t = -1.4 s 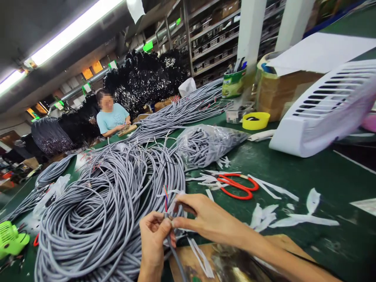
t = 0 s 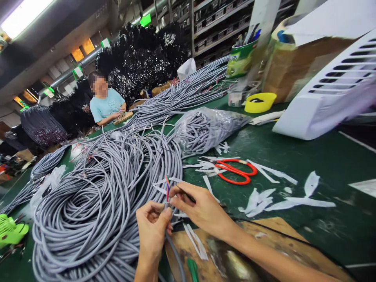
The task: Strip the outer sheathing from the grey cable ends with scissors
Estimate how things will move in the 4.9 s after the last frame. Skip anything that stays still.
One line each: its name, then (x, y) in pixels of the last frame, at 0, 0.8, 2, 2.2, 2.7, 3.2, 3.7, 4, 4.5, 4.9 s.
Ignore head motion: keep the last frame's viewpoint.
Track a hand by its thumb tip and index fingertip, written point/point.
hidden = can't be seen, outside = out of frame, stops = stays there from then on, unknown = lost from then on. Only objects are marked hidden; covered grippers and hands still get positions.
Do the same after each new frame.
red-handled scissors: (230, 169) (230, 169) (230, 169) (230, 169) (230, 169) (230, 169) (224, 165) (236, 168) (197, 198) (199, 204)
small black snips: (186, 196) (188, 205) (193, 198) (195, 197) (194, 196) (198, 186) (231, 194) stops
grey cable: (170, 240) (170, 241) (180, 244) (177, 241) (175, 241) (184, 244) (204, 254) (189, 239) (161, 242) (167, 242)
left hand: (173, 206)/(168, 214) (171, 203)/(172, 196) (176, 201)/(178, 209) (170, 199)/(171, 207) (169, 200)/(168, 207) (184, 210)/(175, 204) (215, 237)/(207, 227) (194, 219)/(197, 221) (155, 203)/(166, 209) (163, 203)/(173, 219)
right hand: (170, 192)/(173, 202) (169, 196)/(176, 212) (173, 191)/(186, 206) (175, 193)/(186, 206) (171, 191)/(181, 206) (178, 183)/(185, 196) (228, 167)/(224, 162) (243, 167)/(243, 163) (181, 191)/(192, 193) (183, 203)/(191, 207)

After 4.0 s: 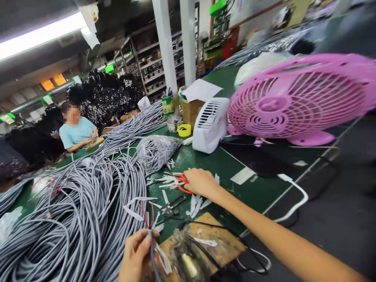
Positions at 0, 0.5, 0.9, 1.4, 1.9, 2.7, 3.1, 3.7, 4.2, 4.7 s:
red-handled scissors: (181, 182) (152, 212) (155, 218) (156, 213) (156, 222) (161, 225) (176, 190) (190, 191) stops
grey cable: (153, 255) (129, 268) (135, 265) (133, 264) (136, 267) (138, 274) outside outside hidden hidden
grey cable: hidden hidden hidden hidden hidden hidden hidden hidden (89, 252) (125, 221)
thin black pick tool: hidden hidden hidden hidden hidden hidden (166, 224) (168, 228) (174, 212) (135, 219)
left hand: (153, 233)/(158, 235) (122, 226)/(133, 231) (129, 224)/(140, 240) (126, 223)/(138, 238) (132, 225)/(138, 247) (136, 225)/(138, 248) (146, 270)/outside outside (93, 250)/(94, 234) (124, 218)/(129, 217)
right hand: (185, 180)/(185, 176) (144, 209)/(152, 209) (147, 220)/(153, 223) (148, 211)/(156, 217) (151, 224)/(152, 225) (152, 215)/(161, 225) (172, 187)/(177, 190) (170, 218)/(175, 224) (172, 203)/(169, 208) (128, 210)/(134, 222)

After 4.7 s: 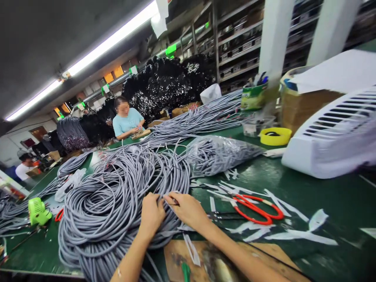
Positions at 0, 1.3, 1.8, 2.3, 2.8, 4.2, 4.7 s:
grey cable: (161, 202) (178, 219) (170, 225) (165, 223) (168, 228) (162, 229) (167, 233)
thin black pick tool: (173, 201) (195, 192) (189, 192) (179, 199) (181, 200) (183, 199) (181, 197)
left hand: (160, 200)/(164, 201) (183, 210)/(190, 226) (175, 203)/(183, 213) (168, 199)/(174, 203) (171, 202)/(177, 206) (166, 197)/(168, 202) (170, 203)/(172, 206)
right hand: (166, 195)/(169, 206) (178, 192)/(183, 205) (175, 191)/(176, 201) (173, 198)/(170, 206) (176, 200)/(175, 213) (178, 200)/(178, 210) (176, 197)/(176, 211)

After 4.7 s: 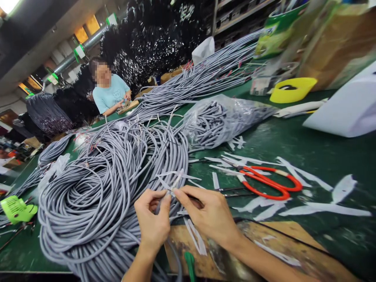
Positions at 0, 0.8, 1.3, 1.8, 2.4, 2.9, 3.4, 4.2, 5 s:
grey cable: (168, 237) (168, 235) (167, 235) (167, 238) (170, 239) (172, 241) (170, 226) (167, 239) (174, 247)
thin black pick tool: (195, 201) (194, 207) hidden hidden (201, 210) (199, 210) (196, 199) (194, 203) (198, 211)
left hand: (168, 194)/(171, 195) (165, 192)/(166, 196) (165, 189)/(170, 194) (163, 189)/(168, 196) (170, 191)/(175, 198) (173, 192)/(172, 205) (167, 188)/(166, 184) (168, 193)/(168, 201) (175, 194)/(174, 203)
right hand: (177, 188)/(177, 203) (180, 189)/(179, 197) (178, 206)/(174, 213) (182, 187)/(182, 197) (179, 191)/(178, 202) (179, 197)/(177, 209) (182, 183)/(180, 194) (173, 192)/(177, 208) (179, 195)/(177, 207)

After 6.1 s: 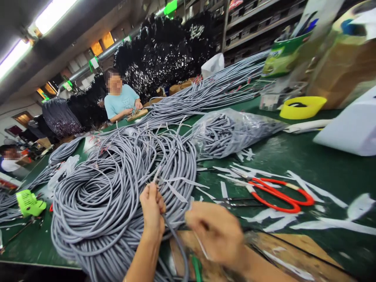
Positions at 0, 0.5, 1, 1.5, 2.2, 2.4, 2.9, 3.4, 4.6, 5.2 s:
grey cable: (169, 224) (181, 229) (178, 227) (177, 229) (178, 238) (177, 245) (168, 231) (172, 234) (177, 227) (180, 232)
thin black pick tool: hidden (205, 199) (227, 186) (203, 212) (213, 203) (206, 218) hidden hidden (203, 190) (204, 193)
left hand: (159, 182)/(157, 195) (179, 189)/(177, 186) (178, 189)/(180, 193) (179, 196)/(172, 202) (179, 202)/(183, 202) (174, 200)/(182, 197) (173, 198)/(172, 200) (172, 199)/(173, 205) (176, 194)/(173, 192) (183, 194)/(179, 196)
right hand: (184, 221)/(187, 233) (185, 191)/(182, 196) (209, 178)/(209, 177) (188, 194)/(181, 201) (193, 192)/(190, 201) (193, 206)/(189, 214) (192, 195)/(186, 198) (193, 197)/(184, 196) (182, 191)/(183, 185) (180, 185)/(184, 191)

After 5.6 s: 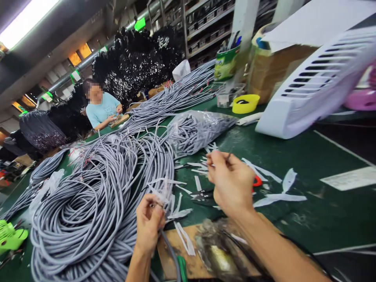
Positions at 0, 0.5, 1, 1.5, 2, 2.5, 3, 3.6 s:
grey cable: (165, 237) (164, 237) (167, 244) (165, 240) (162, 236) (154, 233) (160, 230) (159, 235)
thin black pick tool: (181, 188) (185, 181) (215, 167) (174, 195) (171, 203) (174, 202) (188, 185) hidden
left hand: (163, 204)/(162, 206) (157, 201)/(149, 209) (162, 205)/(150, 211) (169, 206)/(154, 193) (162, 198)/(164, 200) (147, 195)/(149, 197) (156, 197)/(155, 196) (158, 203)/(160, 202)

